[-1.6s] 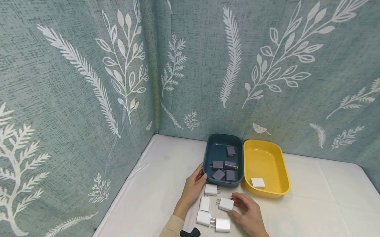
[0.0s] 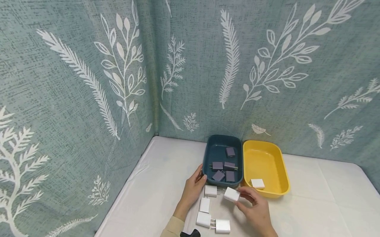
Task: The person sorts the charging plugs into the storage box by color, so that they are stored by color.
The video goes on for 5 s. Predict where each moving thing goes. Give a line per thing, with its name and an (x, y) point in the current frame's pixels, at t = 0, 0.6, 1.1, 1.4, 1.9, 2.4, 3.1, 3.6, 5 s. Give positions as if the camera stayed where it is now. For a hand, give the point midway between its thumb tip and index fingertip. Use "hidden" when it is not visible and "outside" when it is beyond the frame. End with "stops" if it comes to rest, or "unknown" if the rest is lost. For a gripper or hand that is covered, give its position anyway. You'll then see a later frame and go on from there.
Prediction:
white charging plug: (232, 195) (236, 189) (241, 183) (245, 181) (251, 178) (257, 175) (267, 170) (273, 167) (273, 163)
right hand: (227, 193) (231, 188) (236, 184) (240, 182) (246, 178) (252, 174) (263, 170) (269, 167) (268, 164)

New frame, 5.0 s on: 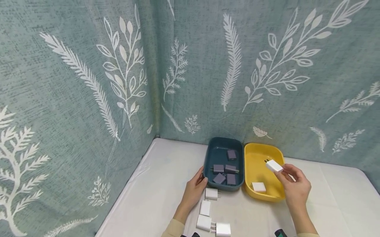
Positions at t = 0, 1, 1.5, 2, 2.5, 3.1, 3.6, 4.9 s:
white charging plug: (274, 167) (267, 179) stops
right hand: (270, 167) (270, 169) (266, 171) (261, 173) (253, 178) (244, 184) (239, 189) (222, 205)

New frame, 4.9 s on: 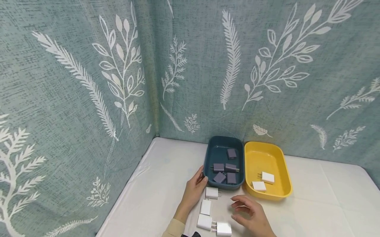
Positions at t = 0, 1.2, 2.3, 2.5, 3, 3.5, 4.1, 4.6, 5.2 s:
white charging plug: (224, 229) (224, 229) (224, 228) (224, 228) (224, 227) (226, 221) (229, 215) (235, 208) (237, 200)
right hand: (222, 204) (215, 215) (214, 218) (215, 217) (217, 215) (218, 211) (222, 207) (228, 201) (232, 195)

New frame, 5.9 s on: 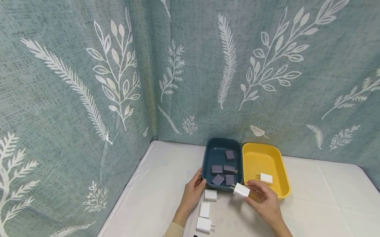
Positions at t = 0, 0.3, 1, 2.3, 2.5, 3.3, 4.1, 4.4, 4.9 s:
white charging plug: (242, 191) (245, 188) (256, 175) (261, 166) (261, 165) (254, 172) stops
right hand: (237, 187) (240, 185) (249, 174) (254, 166) (254, 165) (253, 160) (254, 160) (253, 161) (252, 163)

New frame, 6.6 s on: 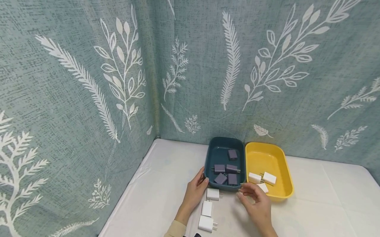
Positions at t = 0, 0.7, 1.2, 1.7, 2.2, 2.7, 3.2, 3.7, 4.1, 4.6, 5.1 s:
right hand: (230, 187) (218, 196) (209, 202) (206, 204) (203, 206) (202, 209) (200, 216) (202, 216) (202, 216) (203, 216) (204, 213)

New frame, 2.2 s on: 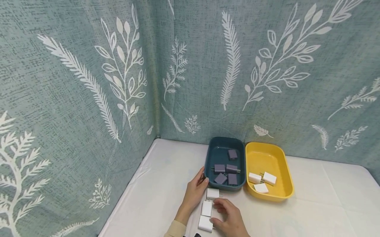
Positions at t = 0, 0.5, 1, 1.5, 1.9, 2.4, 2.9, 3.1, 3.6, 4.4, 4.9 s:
white charging plug: (205, 223) (206, 223) (206, 223) (206, 223) (206, 223) (206, 223) (207, 221) (209, 220) (211, 215) (216, 207) (223, 200)
right hand: (203, 206) (202, 209) (200, 216) (202, 216) (202, 216) (203, 216) (204, 214) (205, 212) (208, 209) (214, 202) (220, 196)

